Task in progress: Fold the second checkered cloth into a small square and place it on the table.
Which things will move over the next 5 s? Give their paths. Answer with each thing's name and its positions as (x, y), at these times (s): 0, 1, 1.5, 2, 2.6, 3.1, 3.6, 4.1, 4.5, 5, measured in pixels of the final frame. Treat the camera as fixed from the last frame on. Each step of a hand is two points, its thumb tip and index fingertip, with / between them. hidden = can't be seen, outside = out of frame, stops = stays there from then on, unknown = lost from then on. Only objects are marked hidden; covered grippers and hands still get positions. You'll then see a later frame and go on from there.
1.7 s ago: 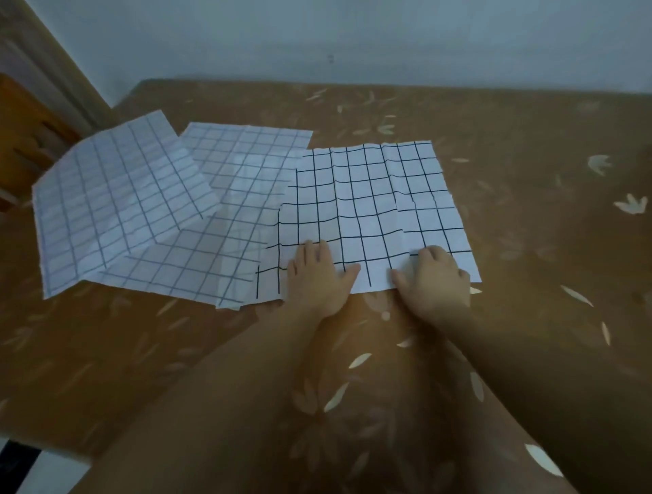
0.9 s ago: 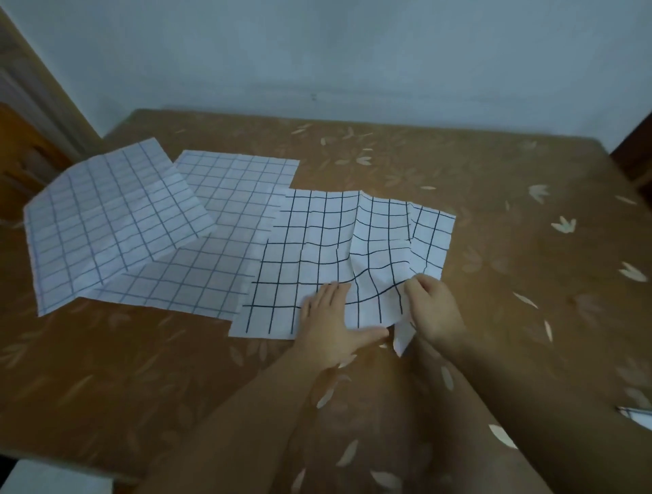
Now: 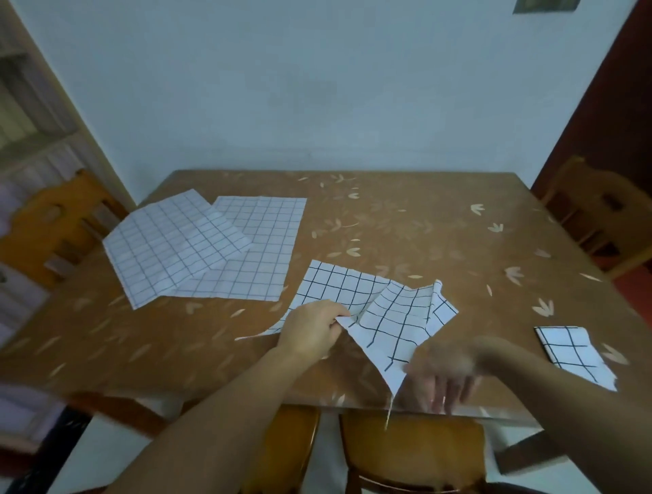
white checkered cloth: (372, 311) (348, 308) (335, 288) (357, 289) (375, 295) (377, 305) (367, 315) (376, 319) (389, 260) (384, 338)
left hand: (338, 315)/(350, 311) (316, 250)/(332, 250) (335, 234)/(313, 253) (326, 246)/(306, 252) (335, 243)/(337, 241) (318, 238)/(333, 252) (326, 272)/(314, 265) (335, 285)/(334, 287) (340, 280)/(343, 282) (392, 367)/(382, 360)
right hand: (403, 371)/(425, 407) (384, 260)/(375, 255) (368, 230)/(393, 248) (379, 207)/(405, 232) (436, 191)/(426, 211) (421, 256)/(412, 261) (421, 270)/(427, 261) (435, 283)/(430, 279) (450, 295)/(450, 284) (406, 363)/(412, 359)

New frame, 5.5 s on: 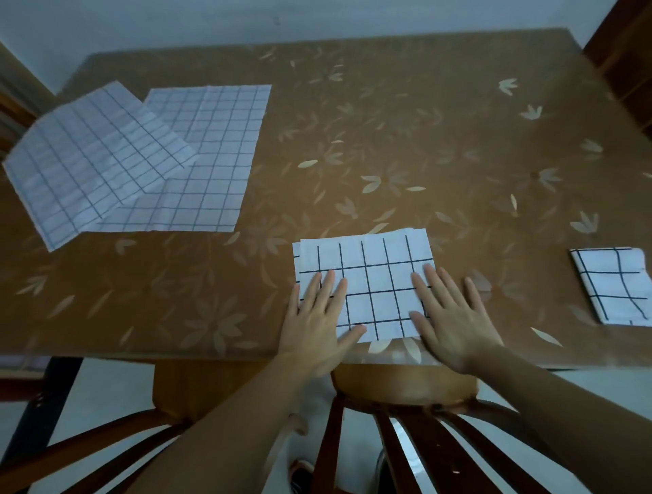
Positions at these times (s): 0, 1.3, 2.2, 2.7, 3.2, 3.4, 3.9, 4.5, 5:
white checkered cloth: (365, 284) (376, 280) (355, 277) (352, 275) (368, 289) (370, 287) (376, 284) (377, 281) (376, 278)
left hand: (362, 322)/(343, 274) (394, 335)/(393, 311) (350, 339)/(352, 331) (342, 333)/(344, 327) (323, 292)/(315, 279) (323, 300)/(316, 277) (330, 285)/(320, 257) (325, 284)/(331, 257) (323, 283)/(330, 259)
right hand: (416, 309)/(418, 271) (419, 333)/(432, 328) (404, 321)/(406, 322) (417, 321)/(416, 319) (402, 302)/(399, 305) (408, 295)/(411, 304) (424, 290)/(430, 307) (422, 281)/(430, 295) (344, 305)/(355, 318)

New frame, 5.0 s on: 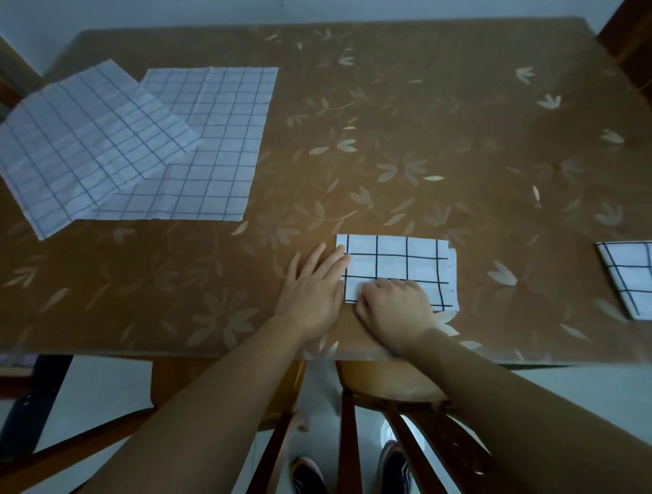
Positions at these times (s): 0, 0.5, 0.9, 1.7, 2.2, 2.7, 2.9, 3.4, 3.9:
white checkered cloth: (397, 271) (396, 273) (397, 271) (436, 279) (410, 310) (414, 285) (410, 282) (403, 281) (401, 282)
left hand: (340, 276)/(347, 250) (351, 282)/(365, 252) (415, 307)/(408, 290) (393, 281)/(409, 274) (384, 337)/(382, 317) (382, 290)/(371, 316) (377, 283)/(364, 308) (379, 295)/(368, 293) (371, 285)/(361, 286)
right hand: (362, 300)/(375, 313) (445, 307)/(455, 322) (436, 316)/(443, 307) (468, 295)/(470, 299) (458, 336)/(450, 338) (441, 306)/(438, 295) (438, 298)/(444, 305) (436, 286)/(435, 295) (434, 282)/(438, 294)

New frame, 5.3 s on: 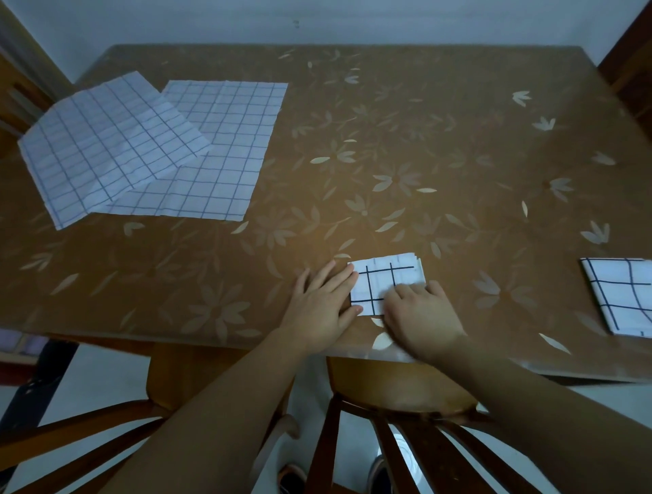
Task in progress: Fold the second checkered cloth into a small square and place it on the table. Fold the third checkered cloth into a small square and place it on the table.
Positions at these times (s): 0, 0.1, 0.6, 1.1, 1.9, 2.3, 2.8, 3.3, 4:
white checkered cloth: (387, 285) (386, 285) (391, 284) (395, 290) (440, 291) (449, 295) (476, 334) outside hidden
left hand: (360, 300)/(356, 266) (360, 301)/(356, 266) (366, 300)/(368, 260) (384, 315)/(362, 288) (403, 319)/(399, 319) (403, 317)/(393, 302) (298, 329)/(291, 295) outside outside
right hand: (394, 313)/(402, 318) (414, 313)/(422, 315) (422, 290)/(430, 289) (409, 303)/(423, 295) (463, 297)/(455, 301) (467, 298)/(469, 294) (409, 328)/(414, 294) (28, 481)/(95, 374) outside/(34, 225)

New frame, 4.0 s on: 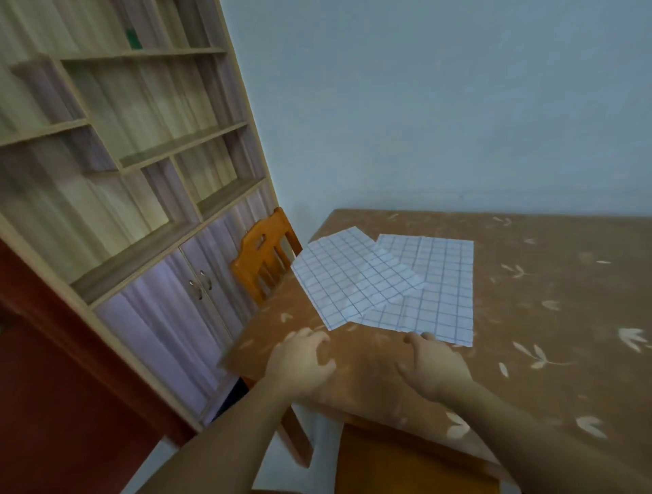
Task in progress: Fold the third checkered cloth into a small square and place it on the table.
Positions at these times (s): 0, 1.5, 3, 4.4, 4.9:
white checkered cloth: (420, 288) (420, 288) (420, 286) (473, 361) (471, 375)
left hand: (338, 356)/(334, 338) (399, 321)/(394, 304) (407, 330)/(406, 316) (436, 425)/(429, 431) (412, 398)/(406, 398)
right hand: (395, 356)/(402, 334) (411, 323)/(437, 311) (430, 322)/(425, 311) (543, 449)/(552, 464) (573, 427)/(569, 437)

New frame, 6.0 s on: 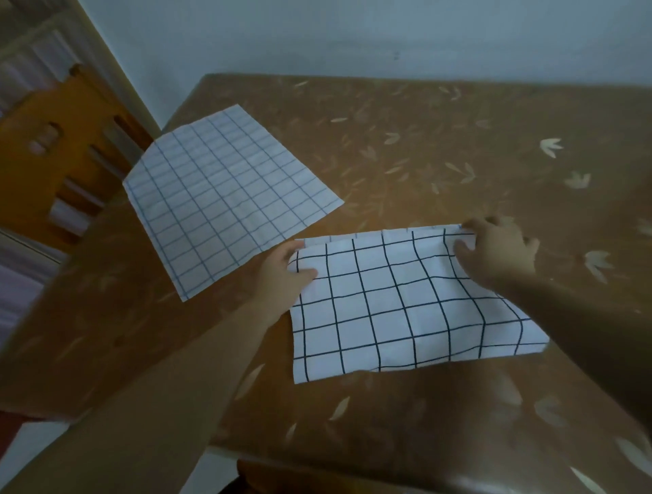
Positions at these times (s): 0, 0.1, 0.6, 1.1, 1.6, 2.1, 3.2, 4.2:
white checkered cloth: (405, 303) (400, 301) (403, 297) (405, 295) (406, 295) (409, 298) (411, 300) (449, 336)
left hand: (316, 270)/(308, 241) (317, 264)/(309, 237) (318, 265)/(296, 226) (384, 333)/(378, 291) (385, 335)/(376, 290) (386, 338)/(376, 292) (371, 400)/(348, 336) (460, 411)/(471, 384)
right hand: (461, 239)/(461, 232) (440, 246)/(447, 224) (401, 294)/(407, 258) (402, 293)/(408, 257) (426, 322)/(423, 281) (389, 405)/(390, 351) (493, 396)/(496, 334) (495, 402)/(514, 405)

